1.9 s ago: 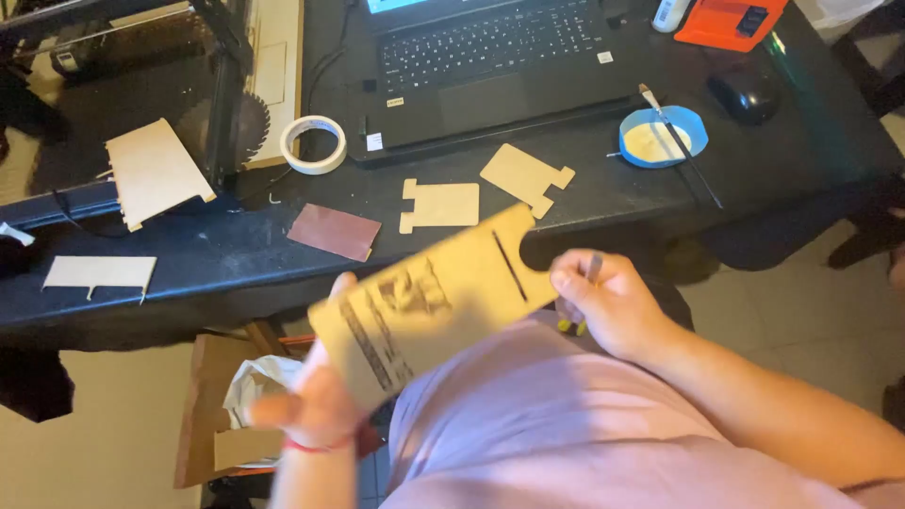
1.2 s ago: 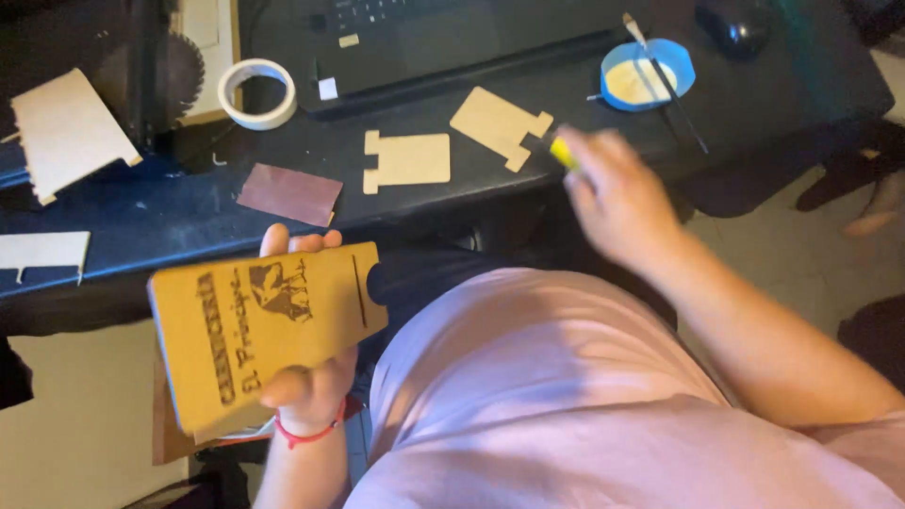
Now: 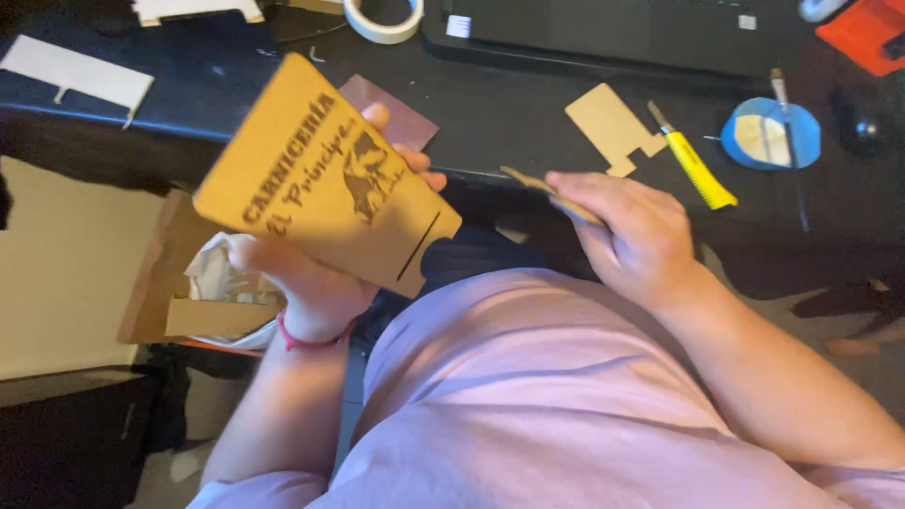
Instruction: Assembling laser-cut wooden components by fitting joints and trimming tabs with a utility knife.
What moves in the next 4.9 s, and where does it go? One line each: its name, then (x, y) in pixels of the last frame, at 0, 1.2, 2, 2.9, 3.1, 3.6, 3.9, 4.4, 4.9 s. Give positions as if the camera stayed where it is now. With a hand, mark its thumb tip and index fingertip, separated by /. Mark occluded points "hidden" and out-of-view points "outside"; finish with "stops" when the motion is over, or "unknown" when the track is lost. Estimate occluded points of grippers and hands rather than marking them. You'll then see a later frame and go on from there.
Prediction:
wooden plaque engraved with text and a cow: (335, 181) (507, 185) (556, 189) (582, 264) (598, 282) (561, 155) (578, 166) (661, 129) (629, 128)
notched wooden base piece: (554, 195) (612, 356) (607, 347) (590, 237) (602, 224) (631, 257) (597, 285) (633, 246) (613, 245)
left hand: (235, 258)/(356, 115) (386, 201)/(583, 117) (436, 181)/(594, 132) (559, 347)/(629, 178) (541, 436)/(632, 173) (490, 162)/(608, 102) (490, 138)/(593, 122) (585, 247)/(583, 196) (562, 240)/(559, 200)
right hand: (567, 203)/(559, 190) (662, 379)/(698, 383) (648, 363)/(669, 358) (611, 266)/(617, 291) (594, 264)/(604, 290) (621, 249)/(633, 263) (596, 268)/(570, 265) (652, 229)/(608, 234) (621, 243)/(609, 232)

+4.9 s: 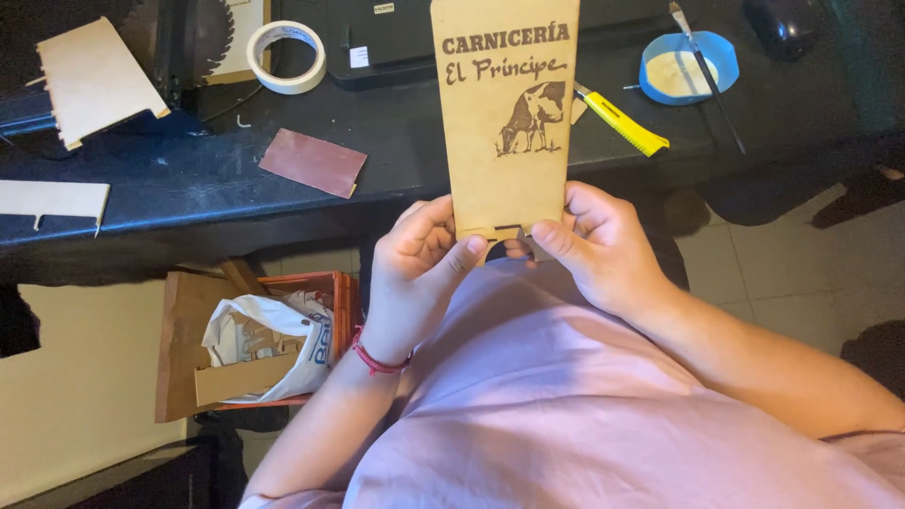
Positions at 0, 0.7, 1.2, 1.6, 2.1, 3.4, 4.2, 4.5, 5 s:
wooden plaque engraved with text and a cow: (506, 116) (453, 138) (393, 132) (407, 140) (432, 145) (474, 156) (388, 121) (429, 119) (434, 125)
notched wooden base piece: (506, 233) (480, 244) (519, 303) (504, 284) (489, 273) (478, 261) (591, 297) (529, 281) (518, 261)
left hand: (477, 237)/(468, 200) (467, 197)/(467, 208) (406, 176)/(407, 162) (416, 183)/(421, 178) (436, 197)/(441, 202) (467, 219)/(411, 255) (391, 165)/(399, 141) (433, 190)/(450, 189) (438, 194)/(449, 214)
right hand: (530, 225)/(525, 216) (499, 237)/(503, 233) (562, 338)/(576, 313) (557, 308)/(561, 301) (533, 304)/(539, 291) (512, 243)/(505, 252) (664, 305)/(676, 296) (594, 329)/(597, 303) (571, 316)/(578, 296)

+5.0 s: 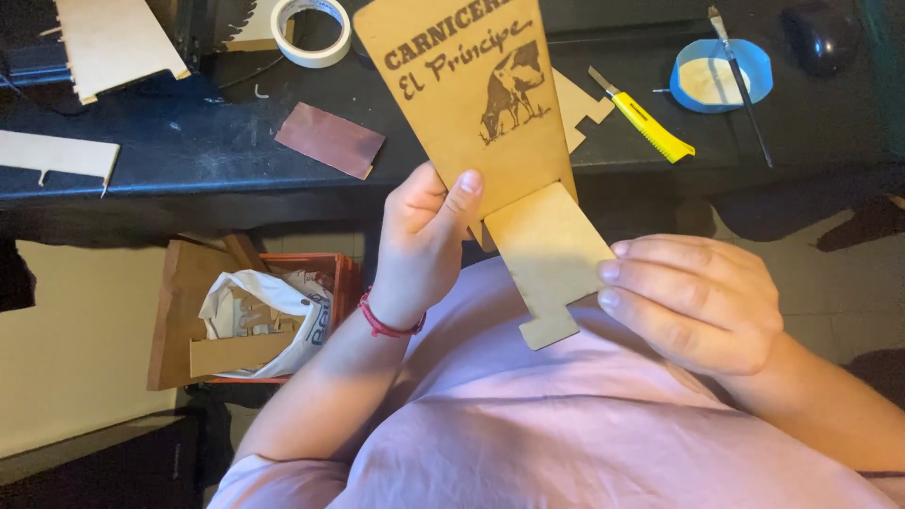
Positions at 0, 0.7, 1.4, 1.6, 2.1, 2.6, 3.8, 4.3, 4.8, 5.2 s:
wooden plaque engraved with text and a cow: (474, 106) (412, 125) (399, 204) (471, 208) (483, 260) (516, 229) (533, 197) (532, 190) (540, 185) (533, 190)
notched wooden base piece: (549, 254) (568, 190) (556, 195) (551, 188) (555, 181) (541, 165) (519, 164) (585, 212) stops
left hand: (472, 179)/(479, 201) (467, 180)/(466, 170) (446, 222)/(428, 174) (481, 227)/(487, 187) (520, 230)/(528, 184) (539, 247)/(549, 220) (541, 232)/(548, 242) (535, 236)/(540, 244) (539, 239)/(540, 252) (535, 240)/(538, 256)
right hand: (599, 314)/(609, 294) (593, 248)/(613, 264) (578, 252)/(588, 252) (574, 241)/(594, 251) (567, 236)/(577, 250) (541, 250)/(554, 256) (537, 247)/(538, 273) (534, 250)/(537, 279) (543, 244)/(538, 273) (537, 250)/(537, 278)

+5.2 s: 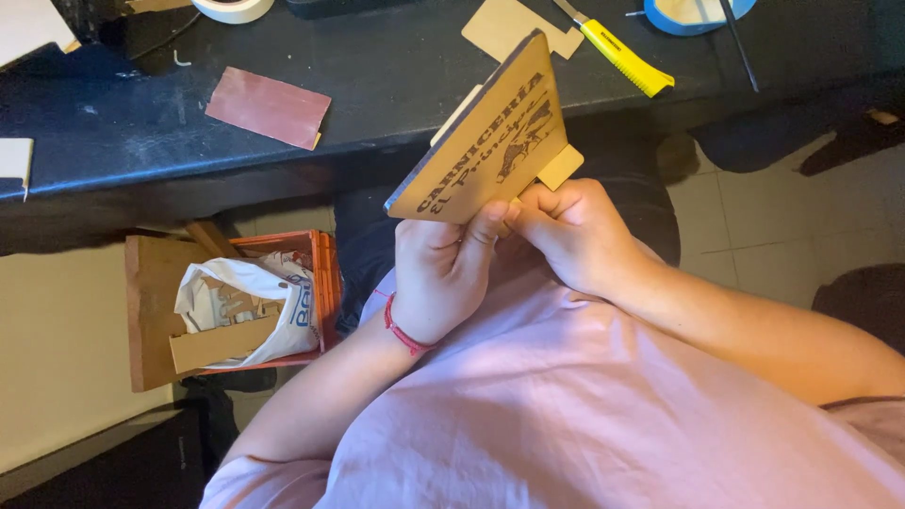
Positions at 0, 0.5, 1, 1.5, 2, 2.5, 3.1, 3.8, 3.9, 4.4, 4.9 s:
wooden plaque engraved with text and a cow: (491, 144) (487, 149) (489, 128) (439, 86) (404, 55) (352, 53) (339, 55) (525, 168) (517, 155) (476, 21) outside
notched wooden base piece: (556, 167) (553, 169) (554, 168) (510, 165) (492, 156) (486, 163) (493, 161) (500, 123) (499, 121) (538, 157) (557, 119)
left hand: (498, 202)/(503, 218) (490, 197)/(502, 217) (488, 194)/(500, 213) (445, 156)/(452, 154) (411, 132)/(409, 149) (380, 129)/(385, 106) (374, 137)/(382, 111) (515, 205)/(517, 178) (506, 205)/(513, 204) (492, 76)/(487, 82) outside
right hand: (506, 210)/(509, 240) (503, 214)/(513, 246) (507, 216)/(512, 245) (493, 215)/(497, 242) (503, 219)/(503, 243) (502, 227)/(502, 252) (508, 228)/(509, 256) (507, 206)/(510, 233) (503, 207)/(505, 235) (603, 139)/(600, 131) (631, 115)/(580, 121)

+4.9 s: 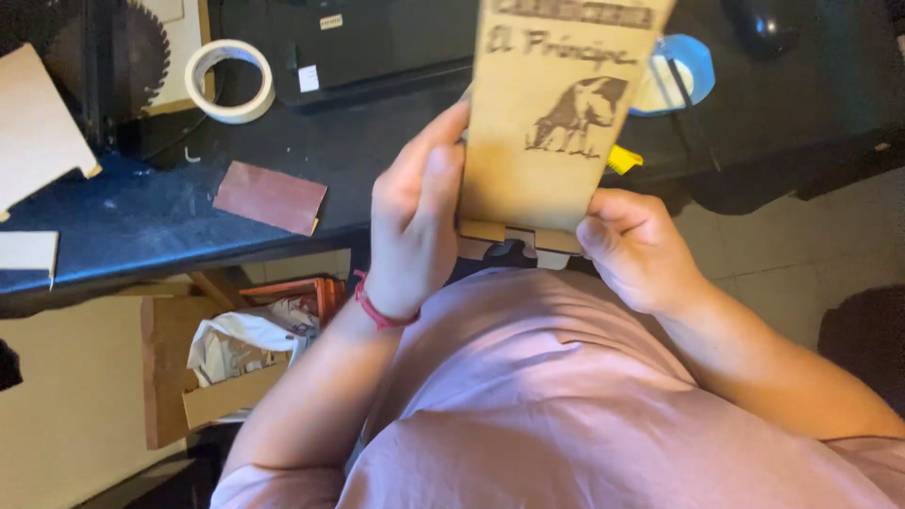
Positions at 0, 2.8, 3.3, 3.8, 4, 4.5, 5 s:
left hand: (442, 147)/(477, 99) (427, 199)/(432, 187) (424, 203)/(426, 190) (424, 159)/(419, 134) (422, 40)/(418, 6) outside outside

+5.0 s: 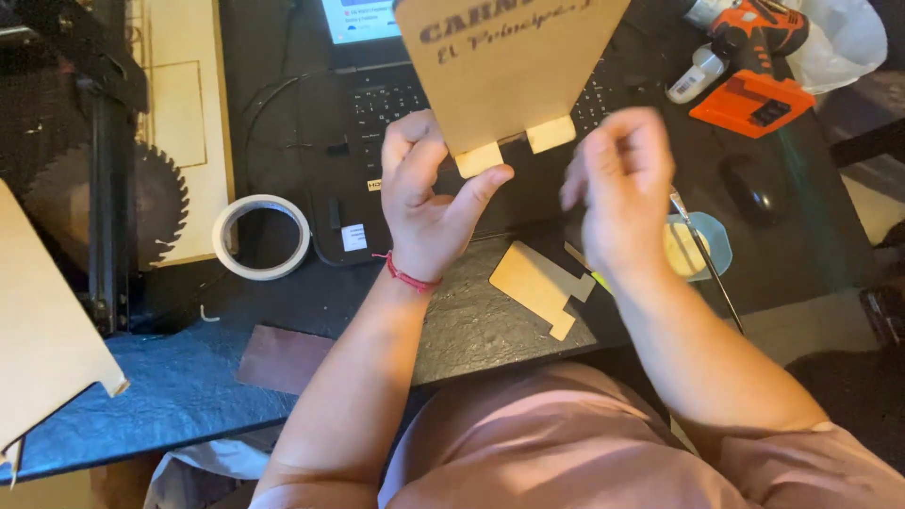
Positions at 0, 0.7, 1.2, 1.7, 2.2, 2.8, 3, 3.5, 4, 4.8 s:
wooden plaque engraved with text only: (506, 59) (391, 86) (317, 74) (465, 132) (449, 135) (527, 169) (469, 162) (487, 139) (520, 142) (452, 96)
notched wooden base piece: (515, 146) (469, 126) (461, 122) (460, 91) (474, 66) (463, 85) (459, 88) (463, 92) (459, 92) (510, 120)
left hand: (504, 171)/(486, 152) (423, 120)/(417, 105) (388, 108)/(396, 132) (469, 148)/(471, 148) (487, 153)/(494, 165) (512, 181)/(502, 115) (482, 159)/(496, 114) (502, 161)/(504, 127) (475, 168)/(500, 120) (486, 168)/(474, 179)
right hand: (589, 140)/(591, 151) (488, 128)/(473, 157) (504, 139)/(488, 164) (503, 132)/(489, 162) (511, 117)/(504, 154) (509, 133)/(510, 137) (508, 119)/(509, 151) (509, 123)/(514, 151) (508, 129)/(515, 158) (503, 127)/(502, 150)

